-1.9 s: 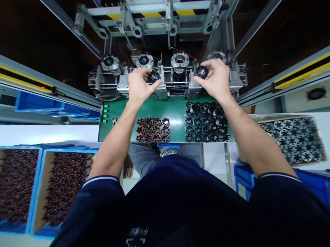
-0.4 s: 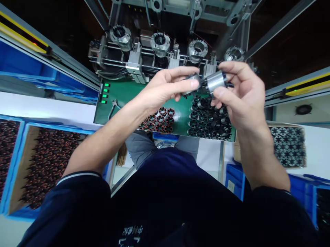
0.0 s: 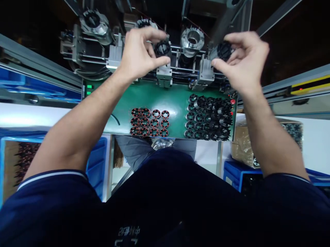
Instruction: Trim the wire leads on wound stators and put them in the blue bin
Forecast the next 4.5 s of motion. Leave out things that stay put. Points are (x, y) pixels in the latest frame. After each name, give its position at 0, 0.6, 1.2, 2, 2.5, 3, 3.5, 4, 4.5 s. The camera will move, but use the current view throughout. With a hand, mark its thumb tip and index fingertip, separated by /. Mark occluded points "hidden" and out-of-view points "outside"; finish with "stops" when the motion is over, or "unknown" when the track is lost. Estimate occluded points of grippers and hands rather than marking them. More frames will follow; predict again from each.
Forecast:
unwound stator with black insulator: (225, 51) (241, 38) (242, 41) (234, 47) stops
unwound stator with black insulator: (163, 49) (166, 67) (134, 140) (154, 136) (174, 111) (196, 32) (196, 31) (192, 41) (192, 41)
left hand: (170, 65)/(163, 41) (170, 77)/(163, 58) (133, 144)/(132, 132) (153, 142)/(150, 132) (165, 128)/(161, 103) (107, 52)/(80, 5) (114, 59)/(79, 12) (101, 58)/(81, 9) (152, 61)/(138, 27)
right hand: (207, 68)/(221, 44) (227, 44)/(247, 23) (236, 54)/(240, 34) (223, 75)/(233, 52) (175, 131)/(163, 101) (183, 39)/(193, 15) (186, 43)/(195, 22) (185, 71)/(195, 27) (226, 71)/(238, 40)

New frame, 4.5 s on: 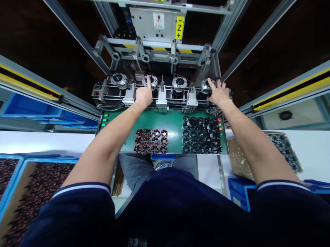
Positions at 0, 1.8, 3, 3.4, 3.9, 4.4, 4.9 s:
teal-handled wire cutters: hidden hidden (186, 171) (193, 179) (185, 172) (189, 175) (166, 182)
copper-wound stator: (163, 149) (163, 149) (165, 153) (164, 176) (161, 176) (161, 175) (154, 173)
right hand: (207, 98)/(210, 80) (230, 154)/(229, 143) (178, 179)/(176, 170) (170, 182)/(169, 177) (170, 188)/(172, 187) (172, 187)/(173, 186) (163, 192)/(159, 181)

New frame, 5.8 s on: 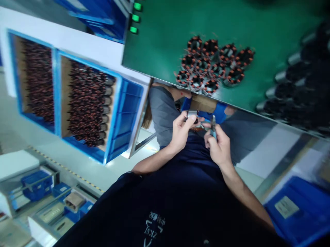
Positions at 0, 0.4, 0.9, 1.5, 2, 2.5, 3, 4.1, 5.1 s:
teal-handled wire cutters: (213, 127) (213, 124) (196, 119) (203, 133) (238, 142) (292, 150) (270, 143) (219, 146) hidden
copper-wound stator: (192, 117) (85, 138) (98, 151) (99, 149) (99, 149) (99, 149) (99, 149) hidden hidden
copper-wound stator: (235, 75) (235, 75) (235, 75) (235, 75) (250, 86) (217, 138) (216, 130) (209, 127) (76, 142)
left hand: (196, 116)/(197, 118) (92, 141)/(93, 144) (103, 152)/(99, 153) (195, 102)/(192, 81) (263, 102)/(253, 91) (231, 159)/(222, 143) (224, 152)/(213, 138) (213, 137)/(215, 129) (88, 143)/(87, 146)
right hand: (209, 135)/(204, 126) (205, 131)/(204, 124) (193, 130)/(192, 125) (200, 138)/(195, 132) (229, 143)/(225, 135) (236, 144)/(234, 135) (243, 156)/(240, 158) (210, 154)/(209, 141) unknown

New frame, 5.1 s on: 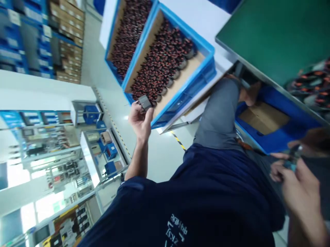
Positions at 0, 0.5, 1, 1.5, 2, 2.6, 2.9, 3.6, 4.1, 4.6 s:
teal-handled wire cutters: hidden hidden (269, 155) (281, 180) outside hidden outside outside outside (316, 203)
copper-wound stator: (145, 104) (148, 113) (144, 116) hidden hidden hidden hidden hidden hidden hidden
copper-wound stator: outside outside outside outside hidden outside (329, 186) outside (329, 181) outside
left hand: (154, 110)/(149, 110) (153, 117)/(151, 116) (149, 122)/(148, 119) outside unknown

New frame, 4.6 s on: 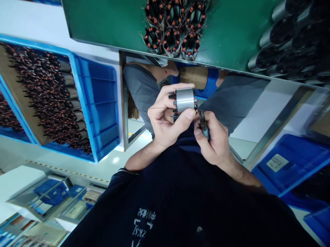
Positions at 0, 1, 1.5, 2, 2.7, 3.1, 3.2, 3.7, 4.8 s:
teal-handled wire cutters: (203, 121) (210, 108) (201, 108) (192, 108) (212, 119) (255, 107) (298, 106) (243, 94) (202, 119)
copper-wound stator: (185, 100) (113, 110) (77, 142) (80, 145) hidden hidden hidden hidden hidden
copper-wound stator: (190, 45) hidden hidden hidden (187, 41) (215, 62) (220, 87) (192, 97) (187, 96)
left hand: (194, 113)/(187, 112) (113, 118)/(123, 113) (86, 139)/(87, 142) (86, 140)/(85, 147) (205, 56)/(192, 44) (228, 90)/(219, 75) (236, 119)/(220, 98) (203, 122)/(198, 104) (190, 109)/(191, 102)
right hand: (196, 132)/(192, 121) (199, 117)/(197, 112) unknown

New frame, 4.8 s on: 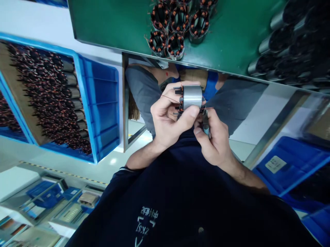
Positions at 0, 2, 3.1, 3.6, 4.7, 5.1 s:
teal-handled wire cutters: (205, 120) hidden (302, 111) (234, 98) (239, 123) (210, 120)
copper-wound stator: (192, 97) (78, 143) hidden hidden hidden hidden
copper-wound stator: (199, 25) hidden (222, 91) (192, 95) (187, 95) (197, 100)
left hand: (196, 110)/(195, 104) (81, 145)/(88, 134) (248, 115)/(231, 98) (201, 112)/(196, 104) (192, 96)/(190, 98) (207, 106)/(188, 112)

